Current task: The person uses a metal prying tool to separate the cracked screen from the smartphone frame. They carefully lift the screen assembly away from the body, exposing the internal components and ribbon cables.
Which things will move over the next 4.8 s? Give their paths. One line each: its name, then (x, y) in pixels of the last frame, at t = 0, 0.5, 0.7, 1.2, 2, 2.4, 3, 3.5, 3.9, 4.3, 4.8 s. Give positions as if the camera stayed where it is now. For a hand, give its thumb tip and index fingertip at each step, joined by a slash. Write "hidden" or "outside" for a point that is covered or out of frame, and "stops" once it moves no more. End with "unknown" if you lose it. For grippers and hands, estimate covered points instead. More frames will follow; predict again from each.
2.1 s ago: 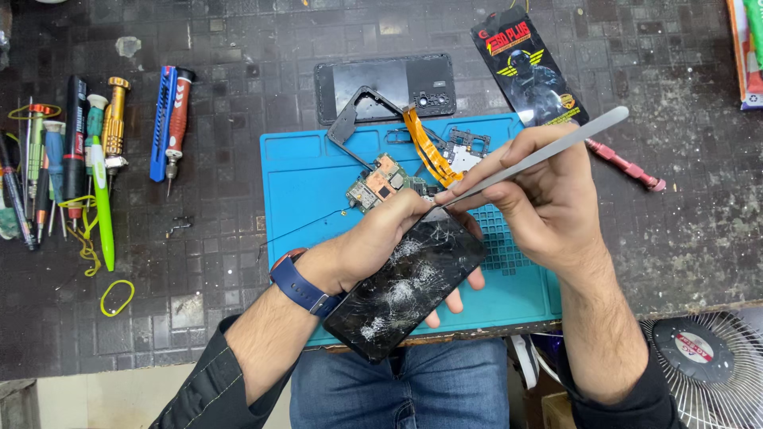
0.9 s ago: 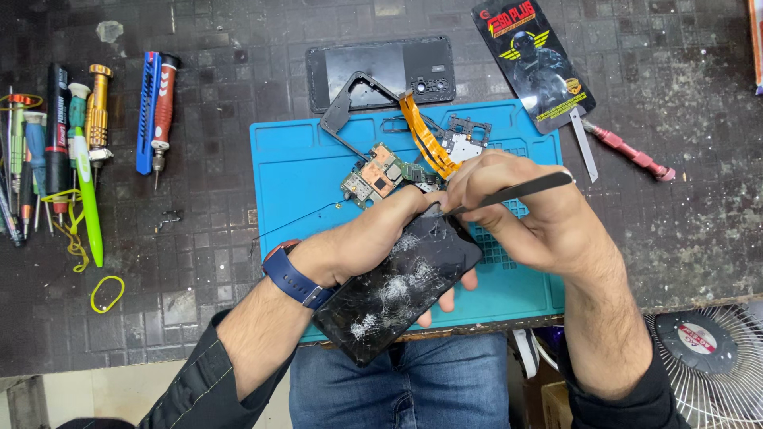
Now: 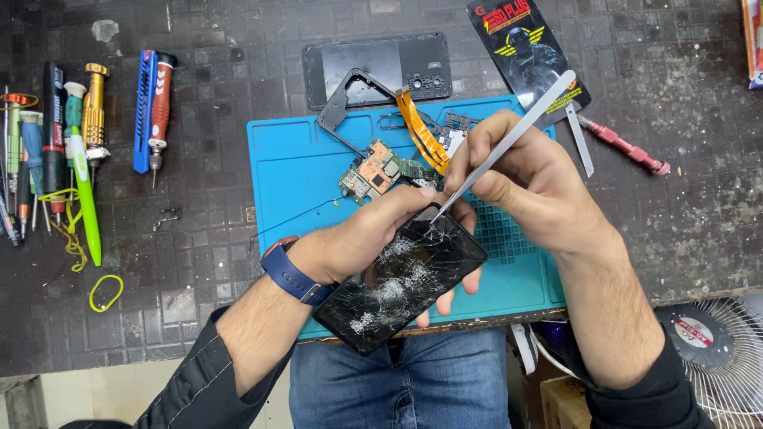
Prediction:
metal tweezers: (503, 147) (497, 150) (496, 155) (480, 169) (484, 170) (493, 168) (564, 95) (637, 74) (666, 68) (611, 125) (546, 149)
left hand: (432, 184)/(463, 248) (433, 182)/(467, 245) (430, 180)/(465, 251) (428, 189)/(472, 243) (431, 192)/(476, 248) (432, 191)/(474, 248) (431, 180)/(493, 249) (430, 180)/(488, 246) (427, 179)/(482, 237) (428, 180)/(486, 221) (432, 182)/(485, 222)
right hand: (479, 180)/(479, 163) (475, 185)/(474, 167) (471, 190)/(471, 174) (469, 191)/(468, 177) (474, 191)/(473, 179) (484, 188)/(479, 173) (562, 120)/(533, 107) (593, 83)/(690, 28) (626, 106)/(610, 72) (613, 143)/(530, 163) (541, 167)/(497, 190)

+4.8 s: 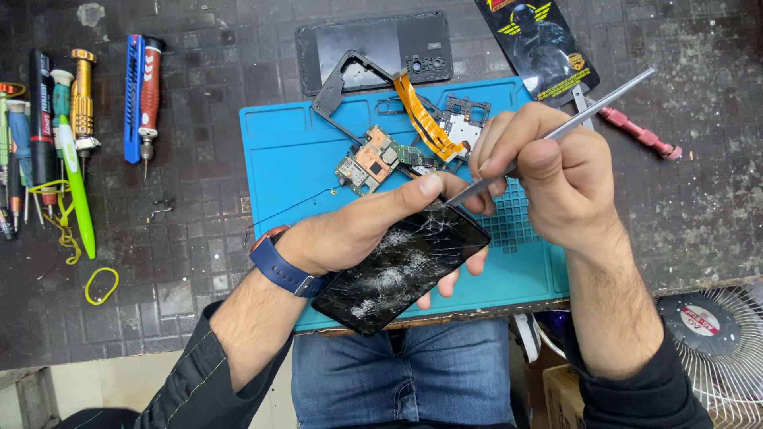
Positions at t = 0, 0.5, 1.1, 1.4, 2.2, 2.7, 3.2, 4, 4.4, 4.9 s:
metal tweezers: (551, 136) (528, 140) (538, 129) (554, 117) (572, 124) (570, 107) (560, 131) (569, 177) (548, 186) (538, 181)
cracked phone screen: (401, 265) (403, 266) (411, 255) (416, 246) (414, 233) (416, 230) (412, 238) (398, 249) (399, 244) (400, 239)
black smartphone frame: (401, 265) (403, 266) (411, 255) (416, 245) (414, 230) (416, 226) (411, 234) (399, 222) (397, 213) (396, 196)
left hand: (429, 172)/(486, 212) (432, 171)/(485, 223) (420, 158)/(482, 199) (410, 147)/(478, 176) (394, 140)/(462, 140) (389, 141)/(461, 149) (380, 162)/(461, 166) (353, 208)/(446, 211) (342, 200)/(435, 197) (334, 185)/(458, 164)
right hand: (546, 156)/(498, 179) (521, 162)/(505, 209) (527, 152)/(500, 196) (541, 135)/(504, 186) (533, 148)/(499, 181) (554, 121)/(509, 163) (533, 155)/(495, 189) (543, 200)/(526, 184) (488, 217)/(493, 208) (468, 209)/(483, 199)

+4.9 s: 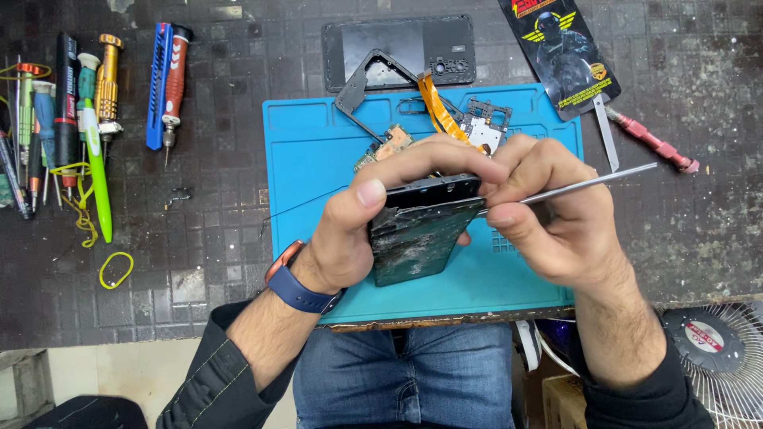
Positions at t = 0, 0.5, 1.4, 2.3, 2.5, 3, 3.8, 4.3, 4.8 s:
metal tweezers: (563, 191) (563, 216) (529, 173) (506, 181) (505, 189) (515, 200) (546, 212) (534, 189) (544, 202)
cracked phone screen: (421, 241) (420, 249) (422, 234) (408, 224) (403, 228) (407, 234) (441, 255) (419, 229) (437, 233)
black smartphone frame: (423, 198) (413, 201) (418, 218) (402, 210) (398, 214) (387, 189) (383, 199) (394, 190) (390, 189)
left hand: (367, 184)/(484, 169) (366, 171)/(459, 173) (366, 163)/(452, 163) (341, 159)/(434, 151) (338, 163)/(434, 153) (328, 155)/(419, 148) (316, 147)/(408, 134) (358, 164)/(425, 134) (425, 202)/(426, 134)
right hand: (490, 214)/(505, 205) (477, 230)/(499, 216) (479, 203)/(490, 214) (460, 219)/(477, 223) (458, 226)/(471, 227) (458, 238)/(477, 233) (488, 240)/(486, 238) (483, 219)/(470, 179) (462, 235)/(448, 202)

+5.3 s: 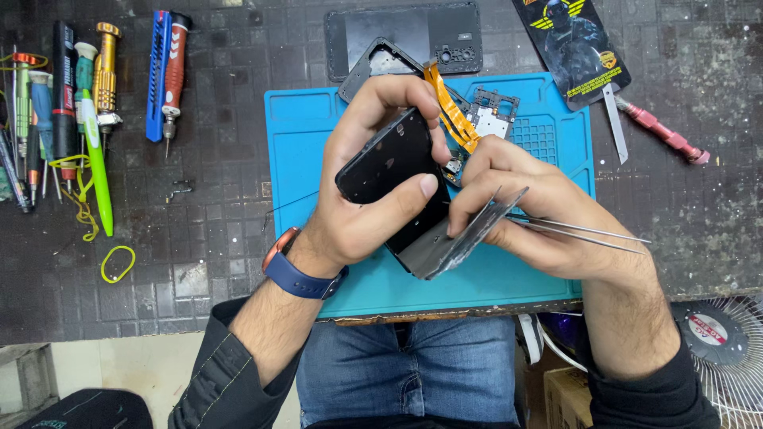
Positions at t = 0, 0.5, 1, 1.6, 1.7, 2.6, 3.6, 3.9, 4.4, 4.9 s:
metal tweezers: (566, 229) (596, 236) (618, 234) (631, 232) (638, 233) (759, 186) (670, 46) (720, 60) (576, 87) (545, 107)
cracked phone screen: (463, 238) (491, 246) (511, 249) (525, 255) (528, 256) (657, 143) (678, 59) (646, 40) (653, 42) (653, 42)
black smartphone frame: (396, 181) (380, 177) (366, 169) (341, 160) (338, 158) (347, 171) (396, 213) (393, 207) (393, 203) (404, 220)
left hand: (432, 181)/(429, 116) (408, 160)/(406, 100) (387, 152)/(388, 87) (344, 136)/(337, 65) (336, 134)/(330, 63) (316, 134)/(340, 74) (409, 160)/(449, 124) (404, 150)/(438, 116) (403, 135)/(431, 111) (426, 150)/(441, 139)
right hand: (467, 236)/(463, 228) (504, 243)/(482, 229) (573, 255)/(501, 228) (615, 207)/(526, 229) (625, 224)/(531, 233) (643, 143)/(644, 120) (693, 85)/(693, 52) (691, 76)/(688, 47) (552, 94)/(564, 55) (532, 104)/(545, 80)

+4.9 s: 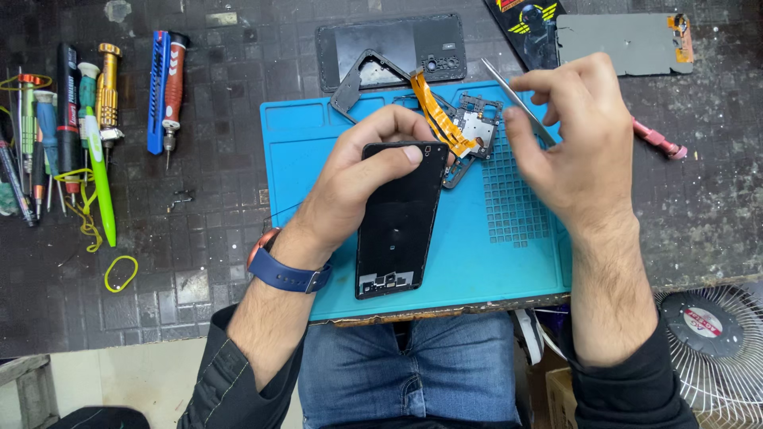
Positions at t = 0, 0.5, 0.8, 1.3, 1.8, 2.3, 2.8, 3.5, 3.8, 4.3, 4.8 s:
black smartphone frame: (397, 220) (395, 217) (395, 222) (403, 229) (419, 229) (423, 231) (428, 234) (408, 214) (312, 197) (419, 218) (426, 255)
left hand: (415, 152)/(429, 143) (401, 140)/(429, 119) (403, 151)/(436, 133) (395, 181)/(453, 133) (448, 208)/(455, 130) (463, 224)/(444, 131) (472, 226)/(443, 140) (369, 148)/(405, 122) (166, 130)/(264, 106) (358, 133)/(400, 103) (424, 183)/(449, 172)
right hand: (514, 108)/(524, 84) (467, 168)/(464, 157) (442, 192)/(446, 180) (440, 192)/(448, 184) (445, 189)/(452, 185) (445, 191)/(451, 189) (446, 202)/(462, 202) (520, 152)/(510, 171) (570, 123)/(560, 164) (566, 110)/(593, 105) (561, 105)/(576, 114)

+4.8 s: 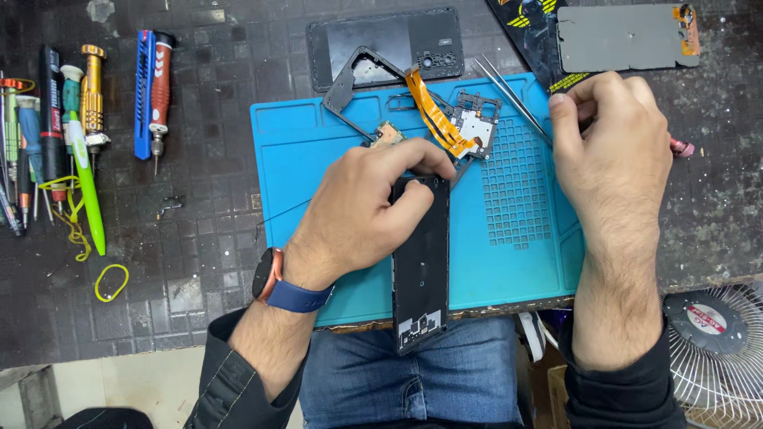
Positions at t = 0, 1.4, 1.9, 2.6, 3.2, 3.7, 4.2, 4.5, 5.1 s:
metal tweezers: (519, 105) (430, 177) (407, 192) (400, 189) (449, 137) (470, 117) (478, 111) (495, 104) (502, 209)
black smartphone frame: (421, 262) (200, 306) (217, 307) (224, 307) (352, 249) (366, 250) (366, 249) (365, 256) (359, 271)
motherboard with copper shielding: (386, 136) (373, 150) (362, 139) (362, 139) (362, 139) (374, 132) stops
tiny gold component: (343, 191) (343, 191) (343, 191) (340, 192) (381, 127) hidden hidden hidden hidden
left hand: (417, 189)/(444, 176) (162, 110)/(171, 94) (176, 111)/(188, 94) (187, 108)/(195, 89) (303, 101)/(298, 95) (390, 149)/(375, 130) (389, 173)/(383, 162) (383, 175)/(375, 168) (370, 186)/(361, 181)
right hand: (560, 103)/(575, 112) (450, 183)/(446, 171) (424, 196)/(424, 187) (418, 193)/(415, 185) (468, 138)/(476, 136) (497, 120)/(500, 121) (493, 118)/(496, 111) (510, 113)/(524, 114) (496, 211)/(504, 201)

